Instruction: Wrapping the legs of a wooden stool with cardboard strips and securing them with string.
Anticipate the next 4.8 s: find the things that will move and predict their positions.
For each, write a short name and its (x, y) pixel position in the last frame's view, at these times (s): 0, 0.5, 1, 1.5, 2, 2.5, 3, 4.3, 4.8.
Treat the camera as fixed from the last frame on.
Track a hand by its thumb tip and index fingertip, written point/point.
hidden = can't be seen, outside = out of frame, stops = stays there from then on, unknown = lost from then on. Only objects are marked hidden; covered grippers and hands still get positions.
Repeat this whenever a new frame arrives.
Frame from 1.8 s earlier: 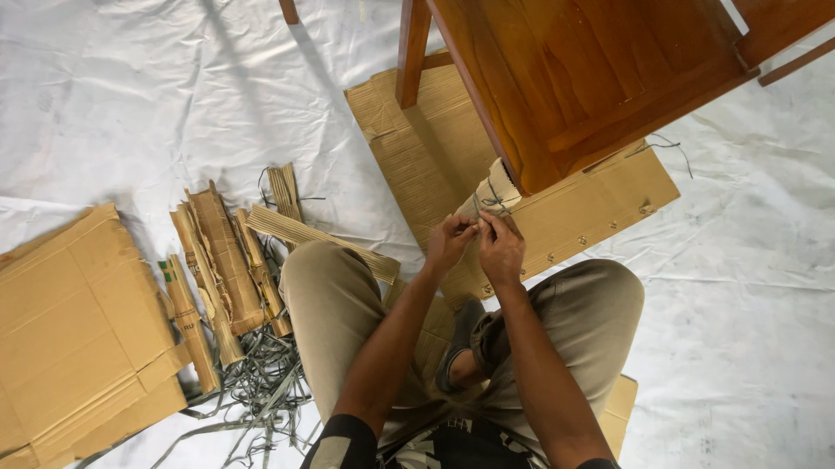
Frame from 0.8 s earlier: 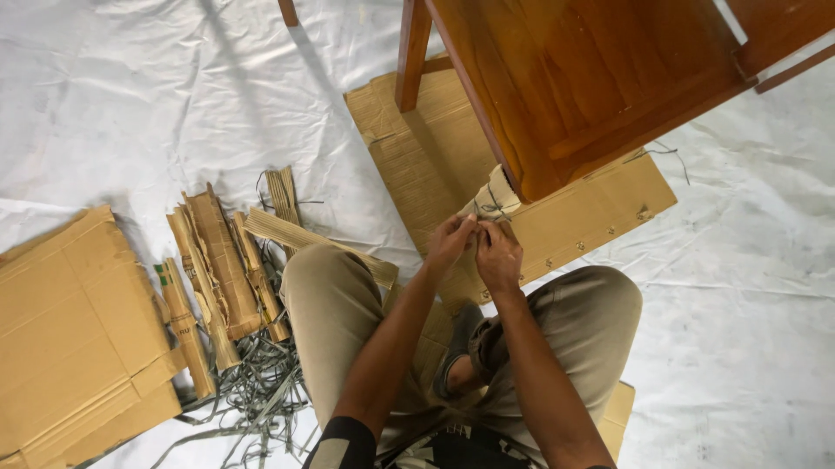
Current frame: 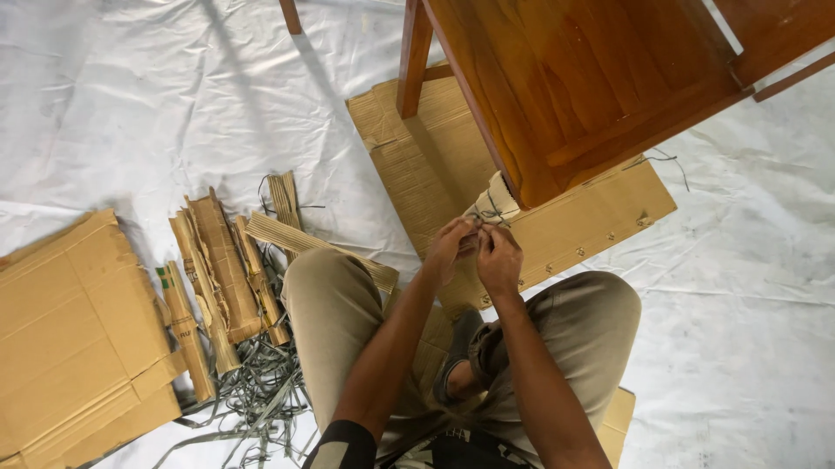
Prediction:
left hand: (472, 219)/(476, 221) (467, 236)/(463, 231) (461, 224)/(459, 222) (462, 223)/(468, 214) (459, 226)/(468, 222) (457, 224)/(465, 220) (464, 237)/(468, 234) (472, 230)/(471, 228) (474, 228)/(474, 233)
right hand: (479, 231)/(479, 228) (475, 234)/(473, 229) (486, 232)/(489, 231) (483, 234)/(488, 253) (487, 238)/(484, 233) (490, 238)/(487, 232) (479, 233)/(476, 222) (477, 241)/(474, 240) (480, 234)/(485, 236)

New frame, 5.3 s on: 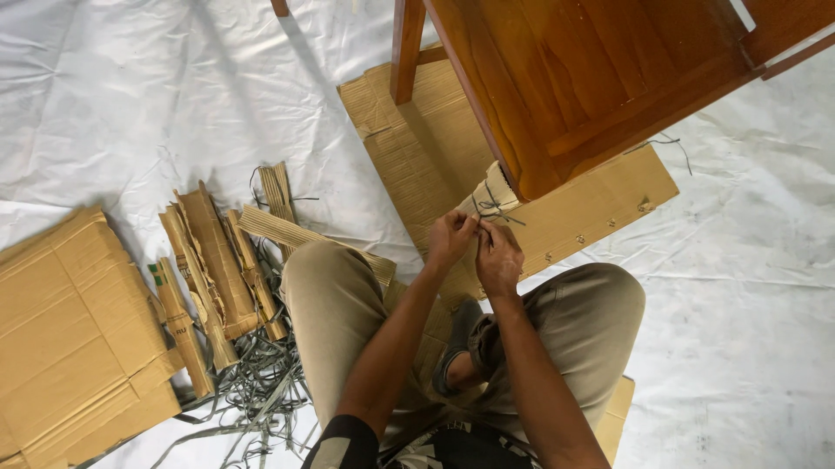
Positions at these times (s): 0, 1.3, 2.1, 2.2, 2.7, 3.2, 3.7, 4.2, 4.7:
left hand: (477, 219)/(474, 225) (466, 213)/(464, 215) (469, 209)/(467, 214) (469, 209)/(466, 212) (471, 216)/(469, 220) (471, 218)/(471, 223) (460, 230)/(460, 237) (401, 247)/(403, 249) (351, 282)/(352, 281)
right hand: (482, 227)/(479, 222) (485, 224)/(488, 222) (489, 232)/(486, 234) (494, 229)/(491, 228) (496, 221)/(492, 221) (495, 216)/(490, 218) (470, 222)/(459, 226) (396, 241)/(401, 253) (361, 278)/(365, 277)

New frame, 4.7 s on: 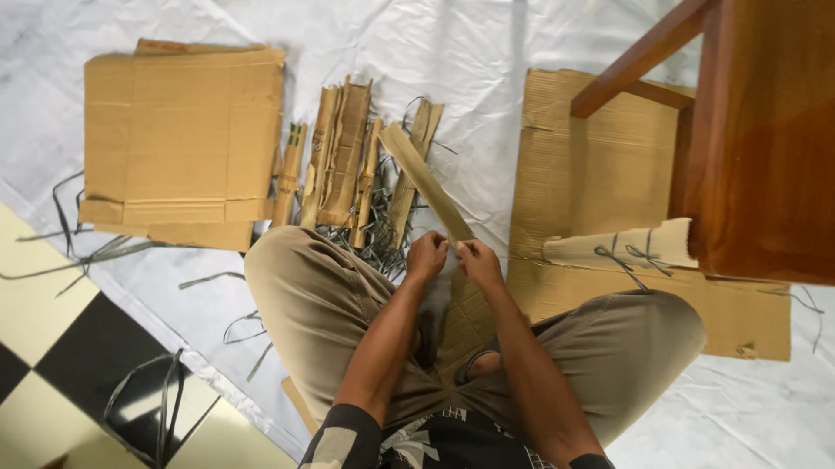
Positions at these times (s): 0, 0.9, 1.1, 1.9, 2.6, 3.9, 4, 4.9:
dark grey string: hidden (436, 248) (442, 244) (488, 252) (554, 291) (585, 219) (593, 221) (571, 235)
left hand: (446, 244)/(445, 243) (418, 239)/(414, 233) (438, 238)/(443, 232) (481, 249)/(498, 243) (541, 281)/(537, 279) (586, 220)/(583, 216) (596, 215)/(605, 205) (571, 231)/(567, 229)
right hand: (458, 246)/(459, 247) (440, 257)/(441, 255) (450, 251)/(449, 245) (491, 253)/(488, 257) (569, 303)/(562, 308) (643, 280)/(637, 284) (641, 270)/(637, 263) (598, 266)/(600, 264)

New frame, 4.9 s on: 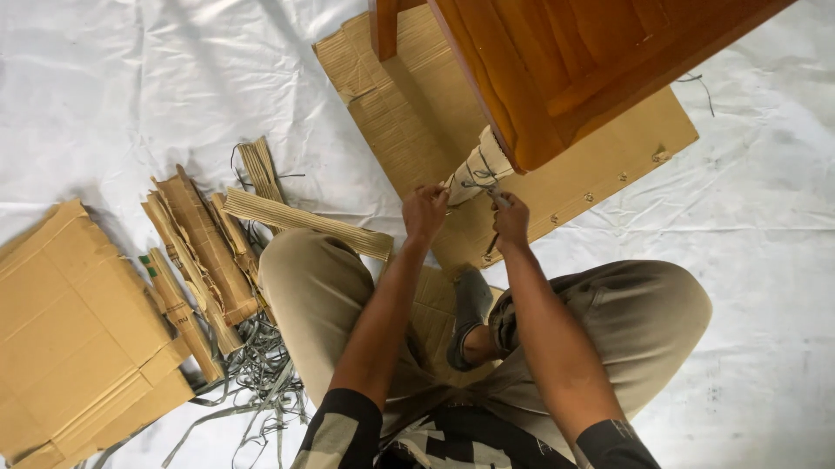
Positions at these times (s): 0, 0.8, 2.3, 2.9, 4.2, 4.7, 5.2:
dark grey string: (453, 190) (465, 215) (462, 212) (458, 211) (454, 214) (458, 204) (460, 206)
left hand: (446, 192)/(444, 191) (465, 220)/(462, 218) (459, 236)/(462, 226) (459, 214)/(454, 217) (446, 218)/(448, 214) (442, 200)/(440, 197) (443, 192)/(440, 191)
right hand: (497, 196)/(497, 193) (459, 234)/(456, 235) (465, 218)/(468, 219) (459, 225)/(460, 222) (463, 227)/(463, 219) (480, 222)/(479, 221) (475, 233)/(475, 234)

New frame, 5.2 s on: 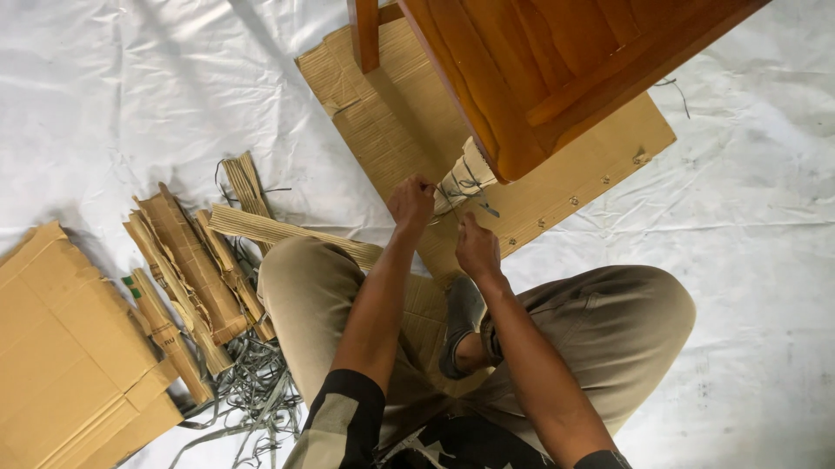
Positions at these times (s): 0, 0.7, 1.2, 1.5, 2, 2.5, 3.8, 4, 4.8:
left hand: (430, 189)/(428, 188) (448, 221)/(447, 218) (453, 225)/(450, 216) (448, 231)/(451, 220) (442, 215)/(440, 206) (422, 194)/(445, 206) (445, 210)/(443, 210) (442, 210)/(440, 208) (439, 203)/(439, 207)
right hand: (464, 227)/(463, 228) (443, 236)/(439, 235) (445, 213)/(454, 211) (452, 211)/(456, 211) (449, 215)/(444, 209) (449, 211)/(453, 209) (450, 213)/(447, 210) (450, 213)/(448, 210) (456, 211)/(458, 211)

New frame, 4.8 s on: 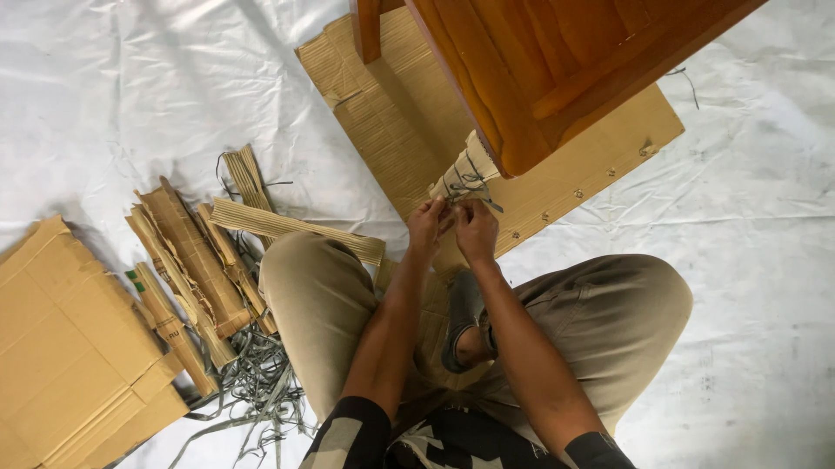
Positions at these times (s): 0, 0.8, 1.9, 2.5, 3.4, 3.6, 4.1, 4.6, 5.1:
dark grey string: (449, 198) (453, 192) (453, 187) (455, 180) stops
dark grey string: hidden hidden hidden hidden (356, 268) (369, 273) (365, 269) (376, 244) (391, 238)
left hand: (441, 198)/(441, 202) (446, 186)/(447, 191) (444, 200)/(445, 203) (415, 221)/(413, 221) (367, 290)/(356, 277) (366, 289)/(355, 280) (351, 265)/(352, 257) (385, 257)/(378, 248) (386, 232)/(391, 228)
right hand: (458, 207)/(461, 207) (456, 190)/(467, 189) (477, 188)/(484, 181) (447, 211)/(448, 208) (384, 262)/(384, 257) (383, 262)/(382, 258) (383, 258)/(384, 254) (373, 241)/(375, 239) (389, 247)/(390, 239)

